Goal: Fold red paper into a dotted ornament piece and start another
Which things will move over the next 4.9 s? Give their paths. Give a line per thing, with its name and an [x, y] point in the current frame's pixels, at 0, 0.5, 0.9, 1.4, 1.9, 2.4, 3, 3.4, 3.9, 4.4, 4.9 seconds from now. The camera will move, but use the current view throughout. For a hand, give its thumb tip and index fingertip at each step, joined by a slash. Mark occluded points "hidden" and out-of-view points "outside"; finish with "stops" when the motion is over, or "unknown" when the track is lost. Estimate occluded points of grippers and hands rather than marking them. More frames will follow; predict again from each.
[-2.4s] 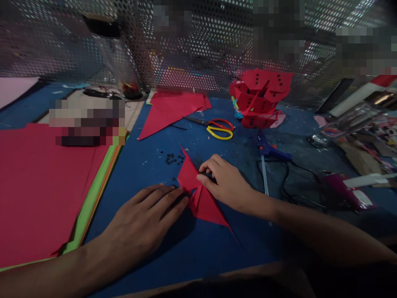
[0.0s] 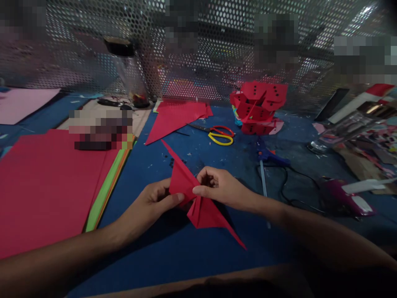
folded red paper ornament: [196, 199] [198, 186] [197, 182] [196, 179] [203, 167] [202, 168] [202, 168] [193, 183] [191, 187] [190, 193] [188, 195]
left hand: [188, 193]/[193, 188] [194, 197]/[195, 197] [190, 188]/[188, 193] [203, 206]/[202, 208] [202, 185]/[195, 194] [201, 185]/[197, 184] [199, 185]/[197, 185] [199, 178]/[202, 179] [200, 178]/[200, 183] [202, 184]/[200, 182] [208, 175]/[196, 179]
right hand: [192, 194]/[199, 186] [195, 178]/[206, 178] [198, 176]/[209, 179] [200, 174]/[211, 176] [204, 168]/[210, 172] [203, 168]/[208, 174] [205, 163]/[209, 176] [197, 175]/[200, 184] [200, 169]/[206, 179] [197, 174]/[203, 182] [199, 168]/[206, 174]

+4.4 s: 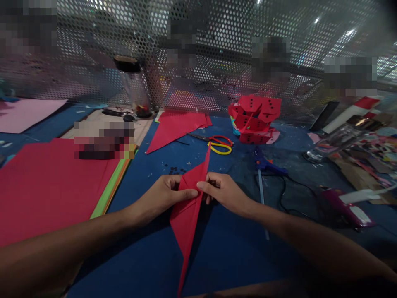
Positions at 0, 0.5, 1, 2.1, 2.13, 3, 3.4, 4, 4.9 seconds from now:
left hand: [201, 194]/[199, 192] [207, 184]/[195, 188] [207, 176]/[199, 182] [206, 178]/[198, 182] [206, 178]/[198, 182] [202, 179]/[202, 179] [200, 173]/[200, 177] [204, 174]/[202, 180] [205, 174]/[200, 180]
right hand: [196, 183]/[202, 191] [199, 178]/[205, 183] [203, 172]/[207, 173] [203, 177]/[204, 175] [203, 177]/[204, 175] [208, 181]/[200, 178] [207, 182]/[200, 176] [205, 175]/[205, 176] [203, 177]/[206, 181]

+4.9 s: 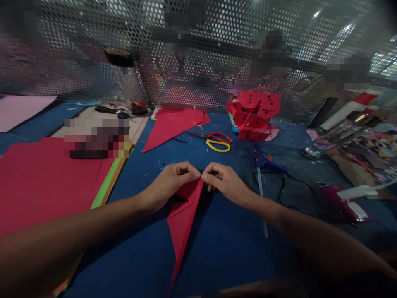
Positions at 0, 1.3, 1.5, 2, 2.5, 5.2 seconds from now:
folded red paper ornament: [185, 209] [183, 203] [183, 203] [184, 202] [184, 204] [189, 198]
left hand: [203, 173]/[198, 179] [206, 179]/[198, 179] [206, 179]/[199, 178] [207, 188]/[202, 179] [208, 191]/[201, 182] [203, 196]/[193, 188]

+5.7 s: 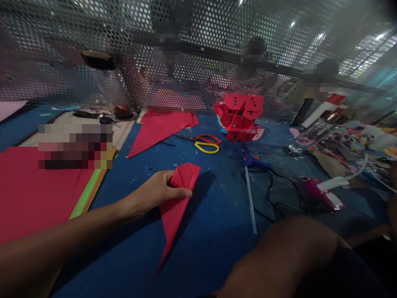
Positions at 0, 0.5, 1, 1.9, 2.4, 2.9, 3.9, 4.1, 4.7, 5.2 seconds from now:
folded red paper ornament: [177, 203] [178, 183] [181, 197] [186, 182] [187, 181] [185, 183] [175, 170] [175, 170] [175, 169] [175, 167]
left hand: [192, 198]/[182, 191] [191, 193]/[183, 187] [194, 196]/[191, 186] [195, 190]/[185, 181] [191, 185]/[194, 172] [195, 192]/[198, 177] [188, 178]/[184, 156] [188, 178]/[184, 156] [187, 181]/[184, 155] [188, 183]/[186, 157]

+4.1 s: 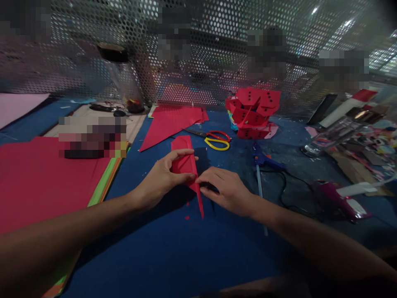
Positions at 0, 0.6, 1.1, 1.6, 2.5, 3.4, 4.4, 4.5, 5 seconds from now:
folded red paper ornament: [185, 166] [186, 164] [186, 162] [188, 161] [189, 160] [198, 171] [206, 160] stops
left hand: [198, 174]/[194, 152] [198, 177]/[194, 151] [198, 180]/[196, 153] [198, 178]/[198, 155] [198, 178]/[200, 159] [201, 187]/[205, 163] [206, 187]/[204, 171] stops
right hand: [202, 188]/[197, 185] [203, 186]/[198, 186] [198, 187]/[199, 185] [198, 183]/[203, 183] [198, 186]/[203, 183] [203, 171]/[209, 173] [212, 160]/[215, 166] stops

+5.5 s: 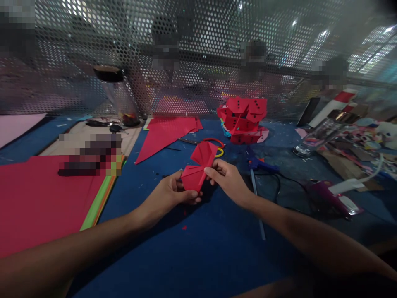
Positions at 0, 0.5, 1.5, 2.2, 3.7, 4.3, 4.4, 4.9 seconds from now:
folded red paper ornament: [199, 166] [199, 169] [199, 169] [199, 171] [197, 188] [192, 180] stops
left hand: [204, 194]/[199, 177] [204, 193]/[199, 178] [205, 197]/[201, 179] [206, 199]/[201, 188] [192, 175]/[189, 175] [187, 172]/[182, 172] [187, 172]/[182, 172] [185, 167]/[182, 165]
right hand: [205, 168]/[210, 174] [204, 170]/[208, 176] [205, 169]/[210, 175] [204, 173]/[210, 178] [209, 179]/[197, 179] [202, 181]/[201, 172] stops

